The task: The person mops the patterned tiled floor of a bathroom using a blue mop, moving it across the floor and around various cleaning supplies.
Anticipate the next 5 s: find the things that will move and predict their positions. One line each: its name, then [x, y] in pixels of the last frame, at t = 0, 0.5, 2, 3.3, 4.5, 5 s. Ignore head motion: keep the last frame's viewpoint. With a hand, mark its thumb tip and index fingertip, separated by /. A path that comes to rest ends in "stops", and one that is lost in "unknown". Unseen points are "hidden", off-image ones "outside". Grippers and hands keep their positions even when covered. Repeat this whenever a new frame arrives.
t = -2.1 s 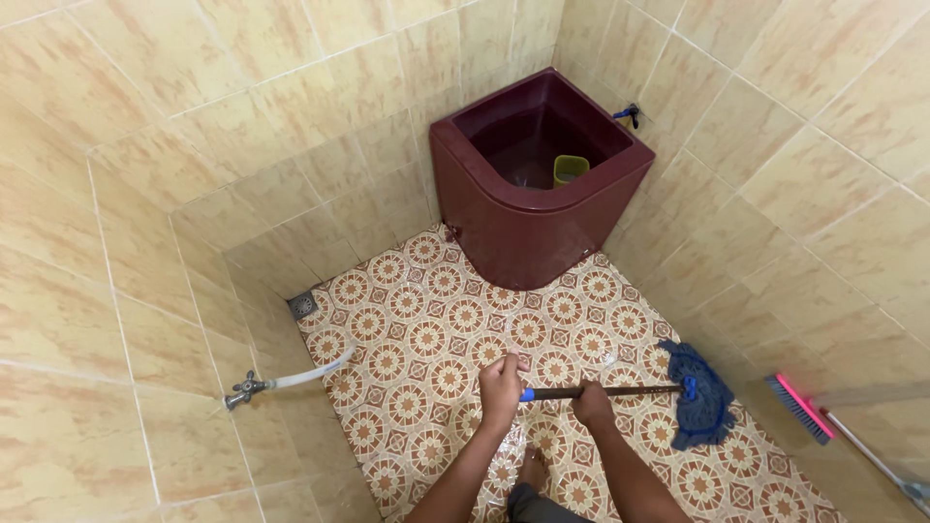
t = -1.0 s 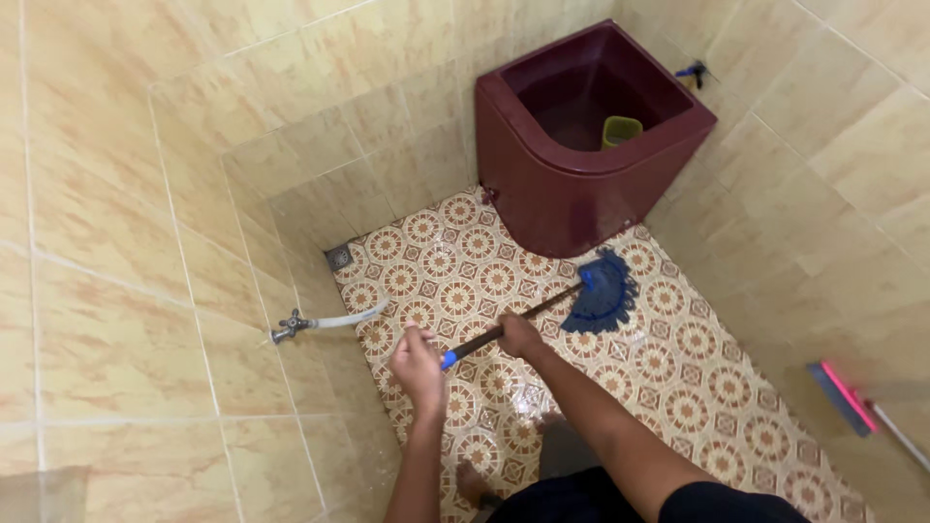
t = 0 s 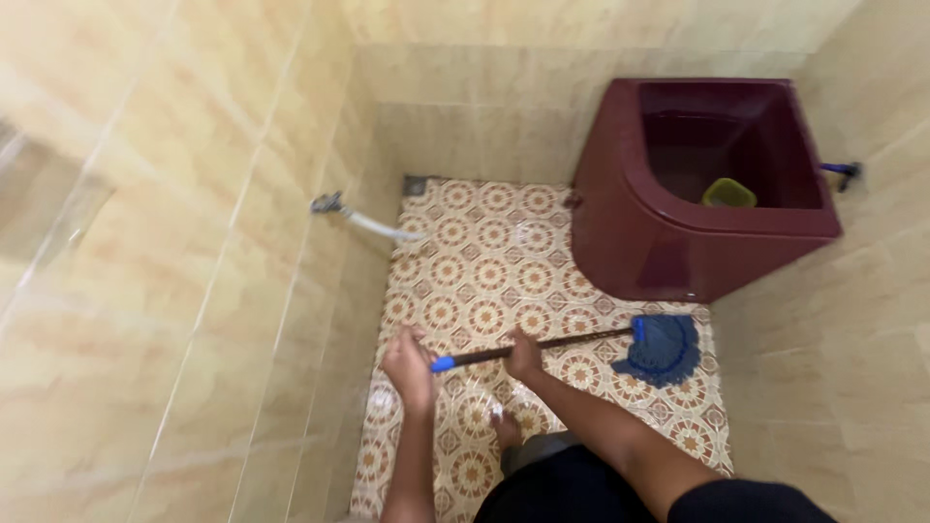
blue mop with brown handle: [574, 338] [482, 382] [583, 243] [585, 294] [507, 396] [554, 350]
left hand: [405, 327]/[420, 334] [364, 462]/[387, 468] [529, 348]/[549, 345] [583, 406]/[602, 418] outside [500, 462]/[535, 468]
right hand: [505, 353]/[507, 330] [445, 403]/[439, 394] [555, 302]/[555, 287] [578, 356]/[571, 348] [491, 457]/[488, 449] [531, 394]/[525, 384]

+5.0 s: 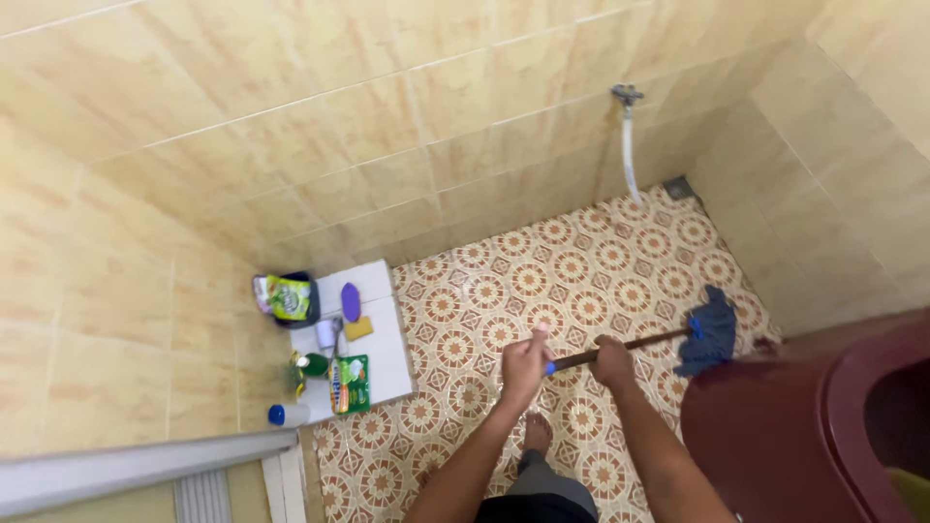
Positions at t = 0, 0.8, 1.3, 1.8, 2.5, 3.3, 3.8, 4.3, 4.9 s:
blue mop with brown handle: [650, 340] [411, 326] [537, 318] [533, 291] [447, 312] [504, 409] [540, 446] outside outside
left hand: [543, 327]/[549, 361] [221, 322]/[247, 344] [399, 297]/[411, 311] [380, 259]/[393, 275] [279, 288]/[306, 307] [314, 377]/[331, 394] [357, 369]/[375, 381] [443, 396]/[457, 404] [445, 388]/[452, 397]
right hand: [586, 347]/[590, 339] [352, 344]/[364, 343] [455, 338]/[474, 333] [471, 302]/[473, 304] [391, 327]/[399, 324] [441, 405]/[447, 403] [470, 419]/[472, 412] [525, 474]/[528, 472] [504, 469]/[507, 463]

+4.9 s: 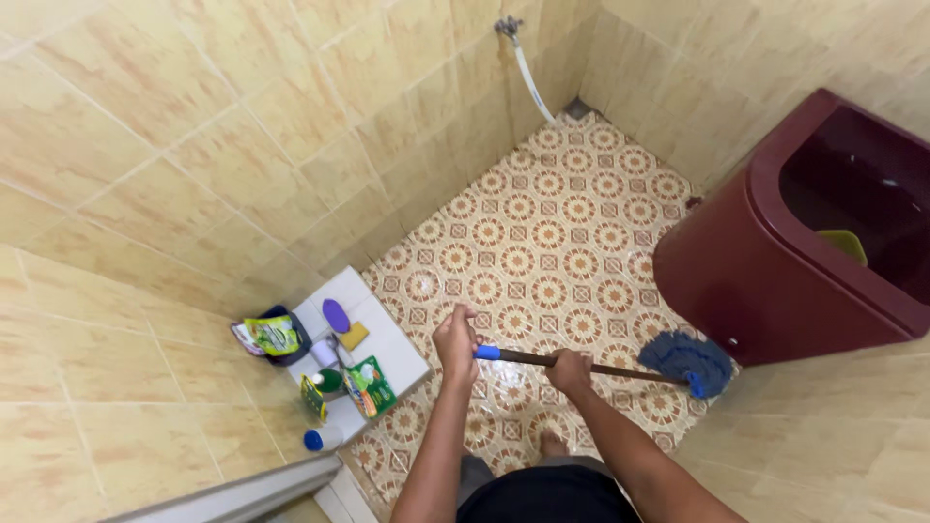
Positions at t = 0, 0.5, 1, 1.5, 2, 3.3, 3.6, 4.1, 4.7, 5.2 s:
blue mop with brown handle: [618, 372] [475, 316] [488, 280] [615, 205] [563, 220] [487, 163] [497, 153] [378, 216] [388, 197] [493, 154]
left hand: [464, 308]/[473, 313] [281, 283]/[304, 292] [306, 277]/[325, 283] [516, 241]/[528, 249] [424, 250]/[441, 252] [402, 197]/[413, 204] [398, 180]/[424, 187] [236, 291]/[273, 288] [253, 226]/[280, 238] [399, 196]/[417, 200]
right hand: [544, 368]/[544, 363] [418, 320]/[412, 319] [423, 311]/[432, 310] [564, 255]/[569, 250] [507, 264]/[499, 241] [459, 214]/[460, 211] [468, 204]/[471, 202] [358, 276]/[351, 274] [363, 251]/[365, 246] [469, 208]/[469, 206]

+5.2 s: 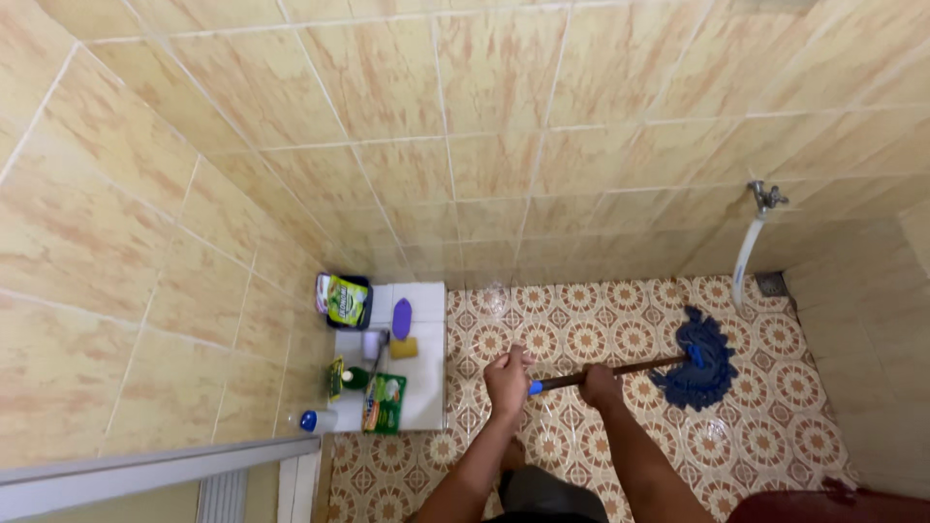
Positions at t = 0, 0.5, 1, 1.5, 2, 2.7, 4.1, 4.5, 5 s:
blue mop with brown handle: [641, 366] [535, 426] [478, 492] outside outside outside outside outside [724, 493]
left hand: [518, 345]/[532, 362] [346, 440]/[366, 450] outside outside outside [435, 506]/[449, 516] [688, 501]/[705, 518] outside [535, 447]/[550, 465]
right hand: [577, 381]/[578, 377] [462, 440]/[474, 428] [411, 502]/[412, 495] outside/[567, 517] outside outside outside outside [608, 465]/[608, 448]

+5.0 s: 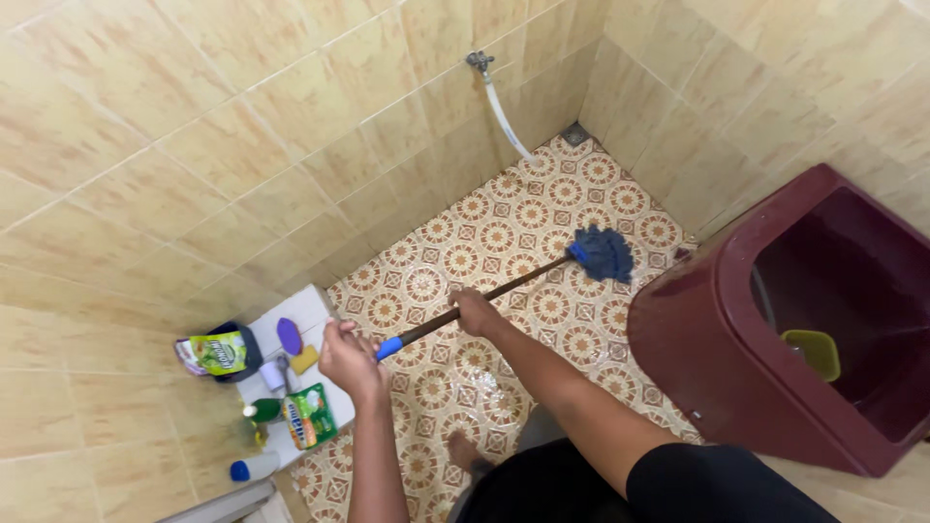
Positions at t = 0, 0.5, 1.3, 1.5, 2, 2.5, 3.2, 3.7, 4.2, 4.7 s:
blue mop with brown handle: [519, 280] [518, 262] [563, 210] [507, 227] [452, 228] [536, 156] [421, 176] [451, 158] [523, 115] [468, 207]
left hand: [330, 325]/[348, 330] [365, 300]/[378, 303] [431, 225]/[447, 232] [348, 224]/[369, 232] [294, 263]/[319, 268] [444, 195]/[460, 207] [254, 220]/[278, 220] [334, 219]/[354, 220] [446, 141]/[460, 147] [318, 248]/[331, 247]
right hand: [460, 319]/[454, 307] [460, 306]/[462, 300] [502, 238]/[508, 217] [446, 252]/[447, 233] [400, 277]/[410, 282] [495, 211]/[498, 196] [363, 223]/[364, 222] [411, 216]/[413, 207] [494, 170]/[494, 162] [416, 257]/[422, 252]

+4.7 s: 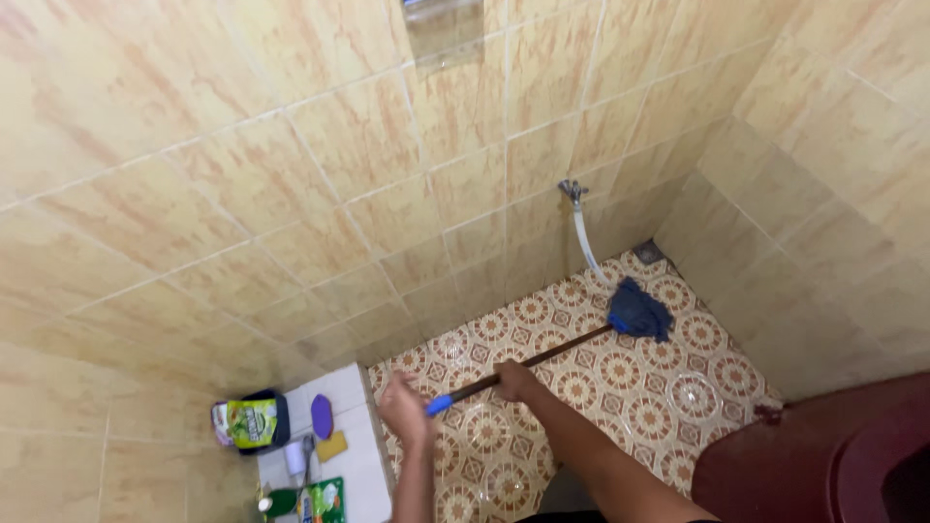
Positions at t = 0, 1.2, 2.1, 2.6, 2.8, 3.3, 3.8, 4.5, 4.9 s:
blue mop with brown handle: [558, 349] [730, 436] [597, 496] [744, 477] [771, 474] [633, 415] [567, 383] [604, 330] [509, 318]
left hand: [399, 374]/[413, 375] [577, 447]/[590, 451] [394, 516]/[412, 515] [605, 500]/[620, 505] [649, 496]/[663, 505] [455, 456]/[481, 454] [387, 428]/[403, 427] [481, 348]/[491, 357] [356, 318]/[372, 320]
right hand: [489, 385]/[495, 379] [647, 461]/[647, 450] [515, 510]/[521, 504] [665, 507]/[666, 493] [687, 495]/[687, 478] [550, 441]/[547, 426] [498, 424]/[501, 415] [543, 360]/[544, 347] [447, 342]/[451, 334]

